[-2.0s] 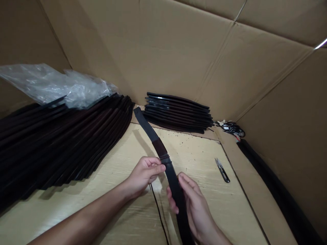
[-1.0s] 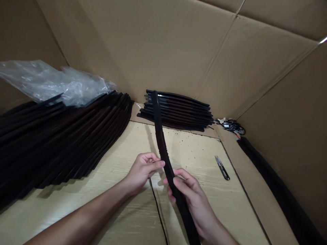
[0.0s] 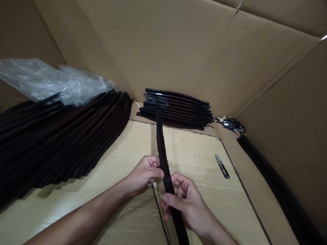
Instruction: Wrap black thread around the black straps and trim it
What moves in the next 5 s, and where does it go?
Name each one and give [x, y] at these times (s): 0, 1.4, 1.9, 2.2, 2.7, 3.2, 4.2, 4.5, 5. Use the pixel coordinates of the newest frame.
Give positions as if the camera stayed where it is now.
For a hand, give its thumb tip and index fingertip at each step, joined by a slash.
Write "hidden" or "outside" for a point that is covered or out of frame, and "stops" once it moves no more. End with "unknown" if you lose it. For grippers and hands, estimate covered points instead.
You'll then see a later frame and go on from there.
curved black strap: [166, 170] [167, 170] [168, 163] [169, 167] [169, 171] [172, 171] [168, 168] [170, 172] [173, 171]
left hand: [169, 176]/[164, 170] [169, 174]/[158, 168] [169, 165]/[159, 166] [172, 174]/[162, 170] [171, 174]/[163, 170] [171, 176]/[160, 173] [173, 176]/[164, 173] [173, 183]/[172, 175] [175, 177]/[170, 180]
right hand: [162, 198]/[168, 190] [164, 193]/[166, 180] [174, 178]/[172, 174] [167, 185]/[169, 175] [173, 181]/[172, 172] [170, 184]/[176, 181] [175, 178]/[172, 179] [166, 193]/[169, 171] [177, 170]/[172, 177]

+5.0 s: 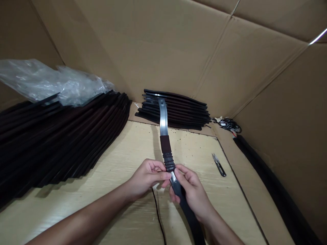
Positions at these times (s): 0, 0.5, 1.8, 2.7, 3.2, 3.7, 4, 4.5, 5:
black thread: [157, 208] [158, 209] [161, 214] [165, 219] [161, 214] [163, 215] [163, 216] [163, 218] [161, 215]
left hand: [173, 176]/[168, 179] [175, 175]/[168, 179] [177, 179]/[173, 181] [178, 182]/[169, 183] [174, 181]/[168, 172] [175, 174]/[174, 183] [176, 175]/[171, 193] [174, 169]/[169, 182] [172, 164]/[163, 174]
right hand: [174, 169]/[170, 176] [174, 168]/[171, 190] [175, 170]/[174, 194] [175, 172]/[180, 200] [172, 180]/[168, 179] [171, 179]/[177, 183] [177, 167]/[174, 185] [177, 166]/[172, 181] [171, 179]/[172, 173]

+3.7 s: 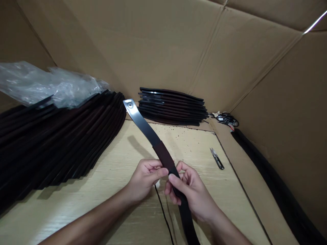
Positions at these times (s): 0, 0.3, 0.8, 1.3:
left hand: [172, 170]/[172, 178] [174, 170]/[169, 187] [171, 164]/[168, 178] [169, 160]/[162, 170]
right hand: [169, 175]/[175, 178] [175, 162]/[173, 180] [175, 162]/[171, 176] [169, 174]/[171, 169]

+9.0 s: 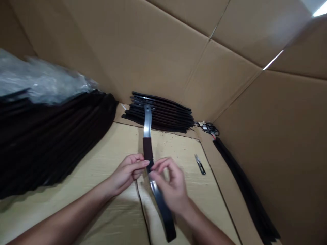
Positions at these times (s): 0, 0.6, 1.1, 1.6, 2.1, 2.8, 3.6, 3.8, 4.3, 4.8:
curved black strap: [151, 170] [154, 171] [154, 168] [153, 168] [156, 181] [154, 172] [155, 184] [154, 174] [155, 173] [153, 179]
black thread: [142, 206] [146, 223] [147, 240] [142, 233] [145, 242] [144, 241] outside [143, 239] [143, 239] [140, 238]
left hand: [151, 162]/[143, 165] [152, 163]/[142, 166] [155, 166]/[145, 166] [152, 166]/[139, 166] [155, 175]/[142, 173] [154, 175]/[146, 167] [155, 180]/[142, 176] [153, 172]/[138, 170] [156, 176]/[145, 171] [154, 180]/[145, 170]
right hand: [156, 168]/[158, 163] [157, 172]/[148, 183] [153, 172]/[154, 179] [162, 180]/[162, 176] [153, 213]/[156, 188] [152, 196]/[155, 180] [150, 212]/[159, 188] [164, 180]/[160, 179] [153, 191]/[155, 179] [152, 206]/[152, 180]

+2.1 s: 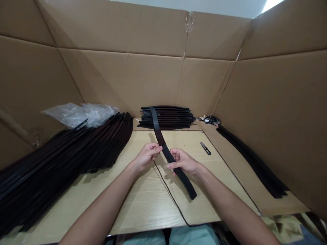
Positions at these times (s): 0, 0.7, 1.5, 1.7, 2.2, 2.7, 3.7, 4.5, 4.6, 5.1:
black thread: [167, 186] [165, 186] [167, 187] [165, 185] [165, 185] [163, 184] [161, 178] [159, 173] stops
right hand: [167, 168]/[168, 159] [165, 159]/[167, 154] [164, 165]/[170, 158] [169, 148]/[169, 153] [164, 155]/[167, 154] [165, 162]/[164, 154] [169, 150]/[168, 152] [168, 151]/[169, 151] [167, 153]/[167, 149] [170, 148]/[169, 151]

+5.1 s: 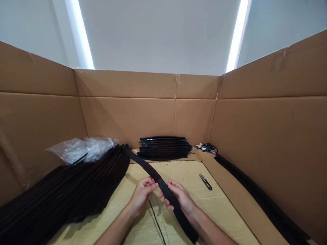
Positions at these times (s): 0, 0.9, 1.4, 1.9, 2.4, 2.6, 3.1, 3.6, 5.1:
curved black strap: [163, 186] [161, 185] [154, 196] [153, 196] [165, 184] [162, 183] [162, 186] [161, 189] [164, 193]
black thread: [155, 218] [154, 215] [159, 225] [163, 230] [159, 224] [159, 221] [161, 221] [157, 221] [165, 242]
left hand: [159, 183]/[152, 188] [159, 185]/[151, 189] [159, 184]/[156, 184] [160, 184]/[157, 185] [163, 186]/[159, 186] [161, 181]/[156, 186] [163, 185]/[162, 185] [162, 188]/[158, 186] [163, 193]/[161, 190]
right hand: [166, 184]/[166, 188] [165, 186]/[167, 189] [159, 200]/[162, 200] [158, 199]/[162, 201] [166, 184]/[170, 188] [166, 186]/[168, 189] [161, 193]/[163, 193] [162, 199]/[161, 190] [161, 207]/[163, 196]

